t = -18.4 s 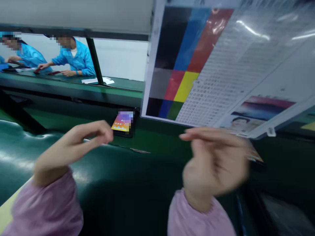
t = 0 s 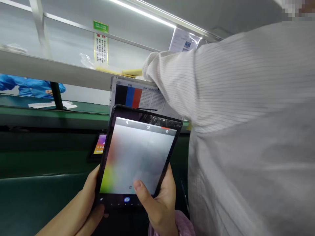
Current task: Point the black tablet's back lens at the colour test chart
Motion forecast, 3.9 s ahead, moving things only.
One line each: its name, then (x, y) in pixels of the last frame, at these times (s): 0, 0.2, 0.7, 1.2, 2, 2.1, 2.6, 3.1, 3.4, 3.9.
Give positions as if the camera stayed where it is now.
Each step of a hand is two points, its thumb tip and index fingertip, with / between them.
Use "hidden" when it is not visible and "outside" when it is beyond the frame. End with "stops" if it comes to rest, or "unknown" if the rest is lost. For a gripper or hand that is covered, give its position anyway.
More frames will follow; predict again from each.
black tablet: (138, 159) (139, 160) (135, 154) (132, 158) (137, 152) stops
left hand: (105, 179)/(103, 166) (109, 187)/(107, 169) (103, 178)/(106, 154) (111, 188)/(109, 152) (114, 187)/(111, 148) (115, 187)/(111, 149) (117, 187)/(112, 149) (117, 188)/(111, 150) (117, 188)/(111, 150) (122, 187)/(112, 152)
right hand: (140, 177)/(147, 149) (139, 175)/(149, 151) (134, 166)/(145, 146) (135, 170)/(145, 148) (135, 167)/(146, 147) (135, 167)/(146, 147) (134, 167)/(145, 147) (147, 168)/(149, 145) stops

